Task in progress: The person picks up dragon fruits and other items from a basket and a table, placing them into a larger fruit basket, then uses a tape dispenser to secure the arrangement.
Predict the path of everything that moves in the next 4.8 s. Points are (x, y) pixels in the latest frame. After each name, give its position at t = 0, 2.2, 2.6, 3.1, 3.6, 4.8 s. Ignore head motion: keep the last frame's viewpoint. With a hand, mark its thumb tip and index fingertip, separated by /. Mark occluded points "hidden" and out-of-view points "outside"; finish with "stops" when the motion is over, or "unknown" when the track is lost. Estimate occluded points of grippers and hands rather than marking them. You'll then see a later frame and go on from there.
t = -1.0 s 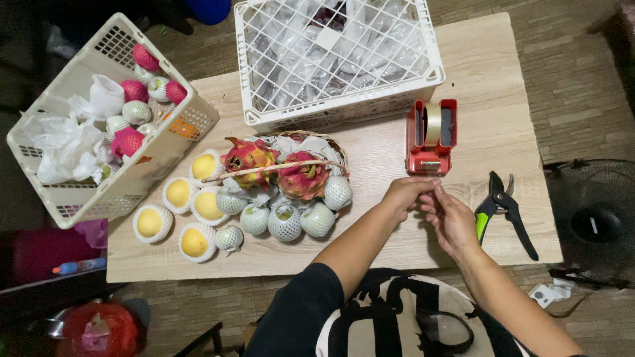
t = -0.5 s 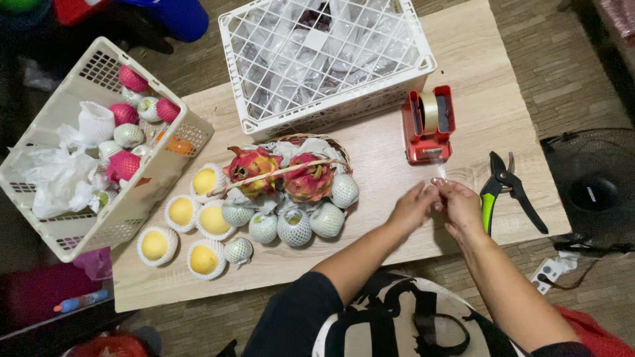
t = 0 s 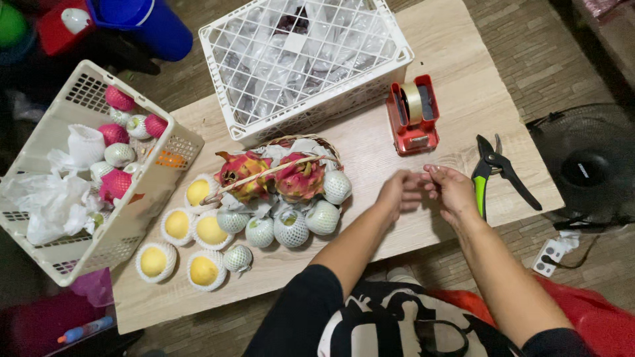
strip of clear adhesive tape: (425, 175) (354, 264) (305, 274) (295, 265) (299, 238) (285, 216)
left hand: (417, 175)/(426, 180) (214, 254)/(208, 244) (162, 279)/(154, 271) (160, 256)/(143, 244) (171, 209)/(157, 198) (213, 178)/(208, 167)
right hand: (429, 167)/(426, 168) (519, 306)/(500, 275) (431, 253)/(433, 250) (429, 268)/(434, 265) (420, 252)/(423, 251) (336, 153)/(331, 152)

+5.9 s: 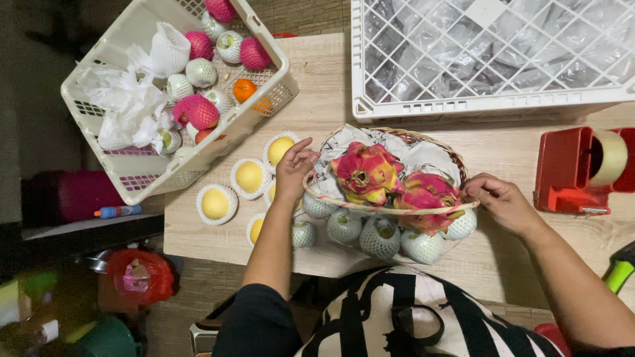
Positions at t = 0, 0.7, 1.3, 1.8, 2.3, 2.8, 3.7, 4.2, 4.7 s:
strip of clear adhesive tape: (382, 243) (382, 247) (366, 253) (365, 249) (359, 250) stops
left hand: (314, 156)/(310, 140) (316, 156)/(307, 135) (313, 152)/(314, 132) (318, 150)/(325, 136) (314, 157)/(316, 138) (303, 176)/(311, 166) (303, 173)/(322, 163) (306, 171)/(322, 165) (304, 163)/(313, 158)
right hand: (469, 189)/(464, 191) (498, 170)/(471, 174) (304, 256)/(301, 247) (298, 233)/(292, 214) (294, 230)/(290, 209) (296, 230)/(293, 209) (290, 230)/(289, 208) (286, 232)/(287, 205) (289, 230)/(293, 201)

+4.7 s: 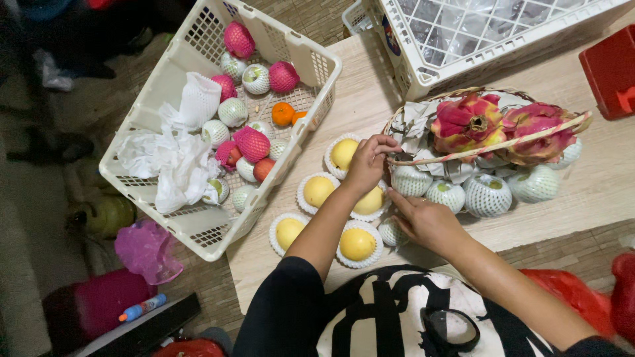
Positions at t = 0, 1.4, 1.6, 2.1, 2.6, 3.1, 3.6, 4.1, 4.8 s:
yellow pear in white foam net: (358, 244) (358, 256) (405, 241) (513, 210) (508, 185) (513, 189) (508, 184) (508, 182) (513, 188)
left hand: (380, 153)/(392, 142) (381, 270)/(333, 239) (428, 257)/(374, 220) (521, 249)/(477, 188) (499, 225)/(470, 167) (524, 233)/(487, 177) (506, 208)/(516, 174) (508, 206)/(521, 171) (490, 118)/(469, 76)
right hand: (396, 221)/(388, 191) (416, 274)/(404, 229) (437, 285)/(440, 211) (493, 232)/(551, 185) (494, 209)/(545, 162) (496, 222)/(548, 166) (532, 153)/(569, 121) (532, 148)/(567, 117) (544, 184)/(578, 144)

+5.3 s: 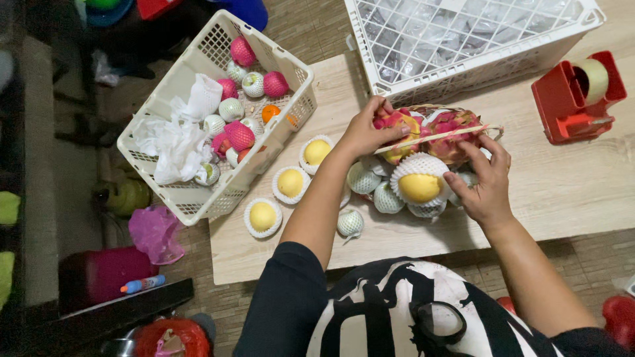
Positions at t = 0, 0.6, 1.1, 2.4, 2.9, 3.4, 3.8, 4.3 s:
yellow pear in white foam net: (330, 190) (330, 190) (330, 190) (331, 197) (363, 180) (359, 179) (370, 187) (375, 182)
left hand: (408, 130)/(392, 110) (410, 123)/(387, 95) (275, 196)/(264, 178) (301, 208)/(298, 177) (353, 161)/(360, 152) (349, 198)/(338, 171) (394, 202)/(349, 173) (392, 194)/(354, 170)
right hand: (443, 176)/(461, 144) (442, 180)/(464, 143) (430, 203)/(467, 172) (340, 211)/(317, 196) (366, 193)/(350, 189) (374, 198)/(361, 185) (392, 200)/(410, 156) (410, 199)/(434, 177)

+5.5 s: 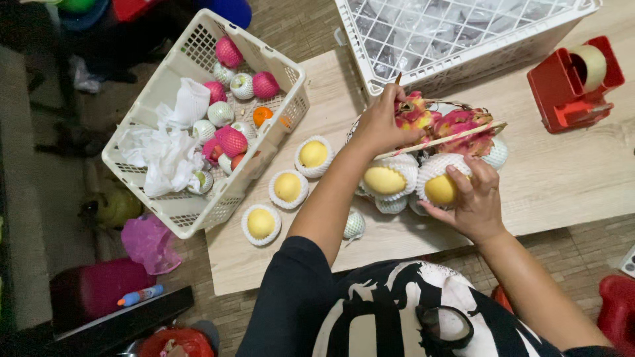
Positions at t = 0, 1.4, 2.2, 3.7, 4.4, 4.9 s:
left hand: (424, 134)/(402, 99) (396, 182)/(414, 112) (403, 184)/(414, 109) (399, 198)/(415, 113) (403, 128)/(398, 92) (415, 140)/(404, 104)
right hand: (424, 202)/(446, 168) (481, 166)/(478, 98) (476, 156)/(460, 93) (475, 186)/(495, 144) (487, 181)/(511, 145) (469, 153)/(486, 124)

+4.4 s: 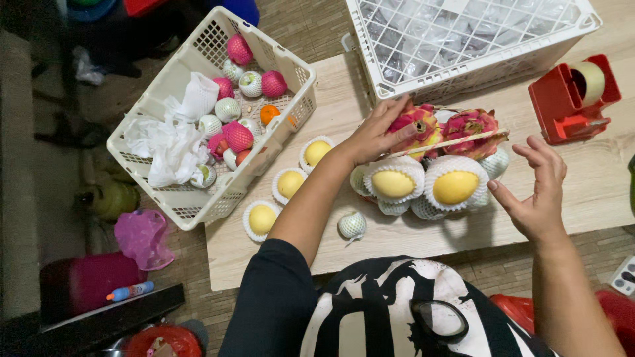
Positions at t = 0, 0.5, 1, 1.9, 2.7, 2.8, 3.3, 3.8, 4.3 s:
left hand: (412, 129)/(408, 94) (422, 141)/(413, 106) (420, 142)/(413, 108) (410, 109)/(420, 102) (409, 135)/(409, 106) (413, 155)/(408, 104) (424, 138)/(410, 106) (418, 143)/(410, 113) (421, 141)/(422, 95)
right hand: (491, 184)/(516, 149) (475, 155)/(493, 128) (471, 154)/(491, 127) (395, 181)/(400, 145) (461, 162)/(480, 141) (505, 153)/(521, 137) (526, 163)/(539, 154) (456, 190)/(472, 160) (456, 192)/(470, 162)

